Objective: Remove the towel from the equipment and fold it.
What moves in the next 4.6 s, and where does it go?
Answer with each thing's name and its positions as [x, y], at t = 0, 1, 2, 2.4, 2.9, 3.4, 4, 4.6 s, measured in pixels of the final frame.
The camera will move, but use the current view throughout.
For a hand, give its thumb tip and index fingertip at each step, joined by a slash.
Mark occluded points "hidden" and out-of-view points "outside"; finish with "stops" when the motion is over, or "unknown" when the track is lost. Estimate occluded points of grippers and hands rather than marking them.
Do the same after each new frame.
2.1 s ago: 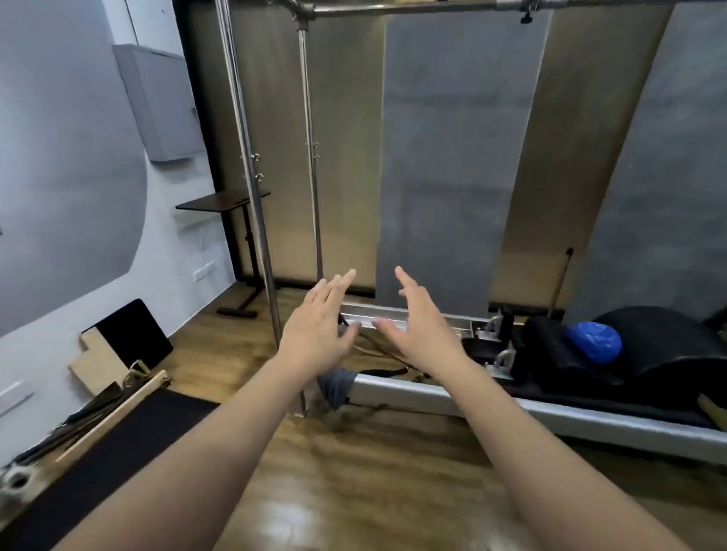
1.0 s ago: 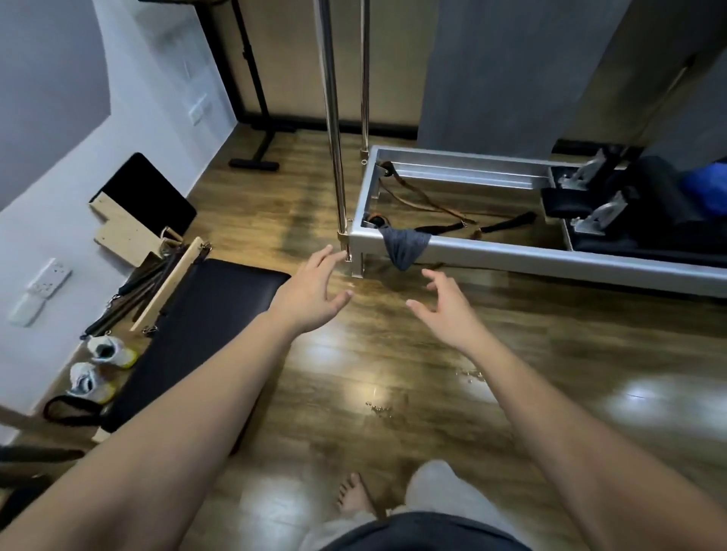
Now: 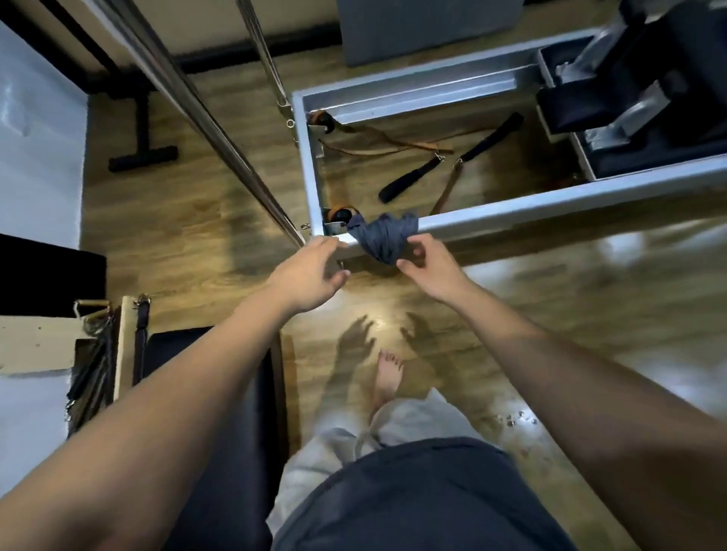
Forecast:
dark blue-gray towel: [384, 235] [383, 230] [390, 210] [434, 99] outside outside outside outside
left hand: [347, 271]/[345, 245] [363, 224]/[353, 228] [360, 182]/[363, 168] [353, 35]/[355, 12] outside unknown
right hand: [397, 263]/[410, 242] [388, 226]/[400, 223] [426, 190]/[422, 192] [524, 56]/[528, 59] outside outside unknown

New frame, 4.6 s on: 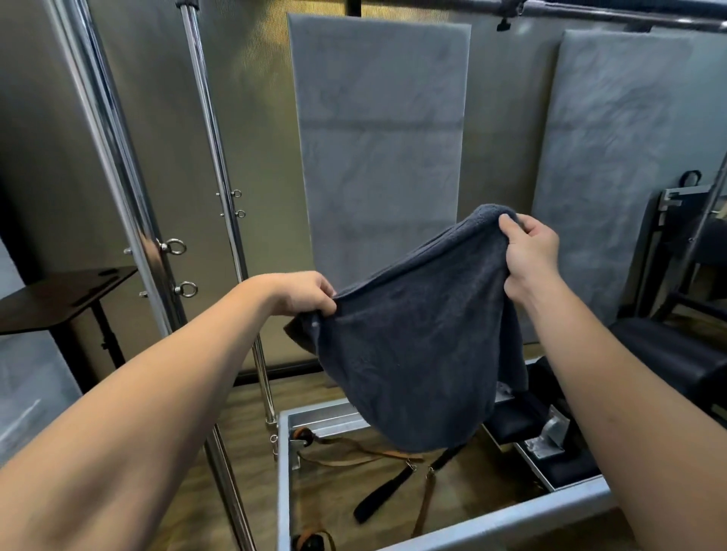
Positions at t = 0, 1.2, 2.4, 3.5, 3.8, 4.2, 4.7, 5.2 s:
dark blue-gray towel: [420, 335] [417, 367] [371, 380] [366, 359] [340, 364] [344, 361] [350, 324] [327, 463]
left hand: [325, 315]/[330, 321] [316, 298]/[312, 303] [354, 278]/[351, 263] [307, 273]/[331, 262] [307, 267]/[334, 256] [290, 280]/[313, 268] [298, 225]/[299, 199] [289, 411]/[302, 415]
right hand: [500, 216]/[494, 220] [504, 267]/[508, 271] [397, 287]/[386, 281] [413, 295]/[420, 292] [413, 309]/[388, 293] [390, 298]/[410, 295] [393, 231]/[408, 230] [342, 374]/[347, 393]

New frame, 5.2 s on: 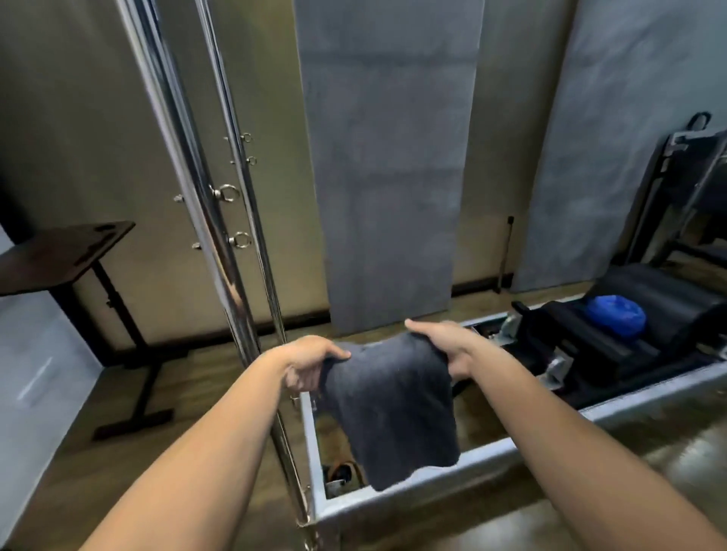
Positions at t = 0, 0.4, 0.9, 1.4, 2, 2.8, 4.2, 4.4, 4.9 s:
dark blue-gray towel: [392, 403] [368, 360] [363, 279] [374, 314] [358, 292] [423, 372] outside outside outside
left hand: [350, 358]/[363, 362] [340, 333]/[338, 332] [314, 270]/[310, 229] [318, 281]/[316, 248] [285, 182]/[293, 181] [388, 321]/[360, 277] outside outside outside
right hand: [400, 322]/[402, 339] [396, 337]/[406, 337] [413, 234]/[427, 216] [425, 258]/[413, 207] [456, 168]/[395, 209] [496, 300]/[475, 301] outside outside outside

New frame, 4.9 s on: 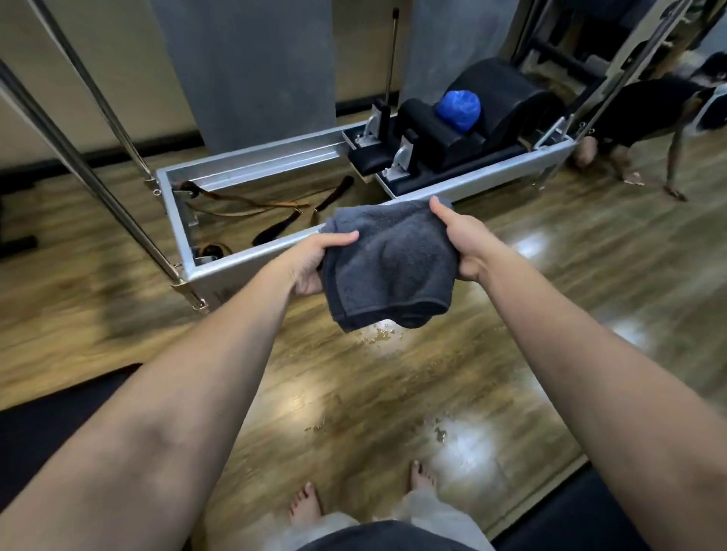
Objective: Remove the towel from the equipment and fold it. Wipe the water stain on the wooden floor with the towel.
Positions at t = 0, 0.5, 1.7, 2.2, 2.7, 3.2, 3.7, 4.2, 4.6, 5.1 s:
dark blue-gray towel: [390, 265] [401, 313] [308, 386] [314, 414] [315, 415] [327, 456] [331, 413] [334, 417] [331, 415] [340, 421]
left hand: [360, 241]/[369, 246] [368, 298]/[369, 302] [285, 412]/[276, 412] [296, 433]/[268, 428] [297, 433]/[268, 427] [283, 449]/[271, 432] [295, 462]/[291, 447] [305, 444]/[297, 430] [319, 444]/[300, 421] [321, 453]/[303, 419]
right hand: [424, 198]/[413, 223] [413, 287]/[400, 303] [315, 394]/[309, 386] [302, 432]/[299, 402] [302, 441]/[298, 405] [320, 484]/[308, 458] [328, 425]/[315, 412] [316, 389]/[313, 398] [337, 427]/[324, 395] [350, 446]/[332, 430]

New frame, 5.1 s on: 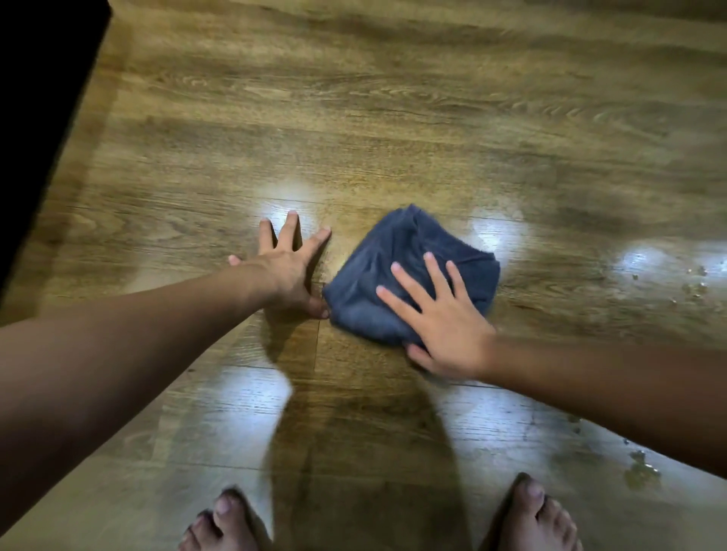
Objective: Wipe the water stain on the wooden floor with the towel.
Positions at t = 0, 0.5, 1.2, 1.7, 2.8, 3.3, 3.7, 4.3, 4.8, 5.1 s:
dark blue-gray towel: [411, 279] [453, 252] [448, 288] [466, 264] [502, 243] [406, 374] [514, 220] [443, 299] [493, 254] [535, 234]
left hand: [331, 320]/[330, 229] [332, 301]/[331, 233] [348, 280]/[358, 234] [347, 279]/[359, 236] [340, 281]/[356, 237] [339, 284]/[353, 237] [340, 286]/[354, 238] [340, 286]/[354, 238] [358, 307]/[376, 256] [362, 333]/[377, 275]
right hand: [403, 347]/[382, 288] [453, 303]/[438, 236] [461, 331]/[440, 281] [444, 302]/[453, 255] [472, 268]/[493, 234] [417, 435]/[407, 389] [483, 251]/[508, 217] [422, 330]/[438, 298] [489, 293]/[490, 256] [493, 262]/[509, 214]

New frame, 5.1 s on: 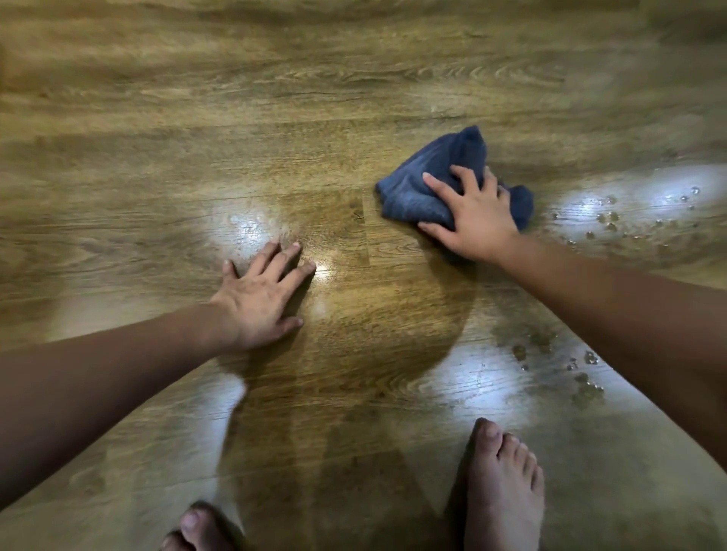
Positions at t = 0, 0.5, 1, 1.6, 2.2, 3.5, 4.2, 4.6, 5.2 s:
dark blue-gray towel: [452, 190] [334, 369] [454, 152] [328, 395] [419, 164] [451, 292] [674, 313] [517, 367] outside
left hand: [306, 318]/[311, 258] [303, 265]/[292, 231] [286, 275]/[287, 234] [265, 271]/[287, 230] [266, 278]/[273, 231] [394, 242]/[393, 217] [442, 332]/[446, 300] [473, 315]/[455, 294] [449, 354]/[434, 303]
right hand: [421, 224]/[428, 175] [352, 420]/[317, 391] [426, 170]/[438, 138] [354, 429]/[320, 412] [396, 184]/[407, 153] [442, 331]/[434, 291] [651, 324]/[676, 306] [493, 409]/[497, 371] [702, 361]/outside

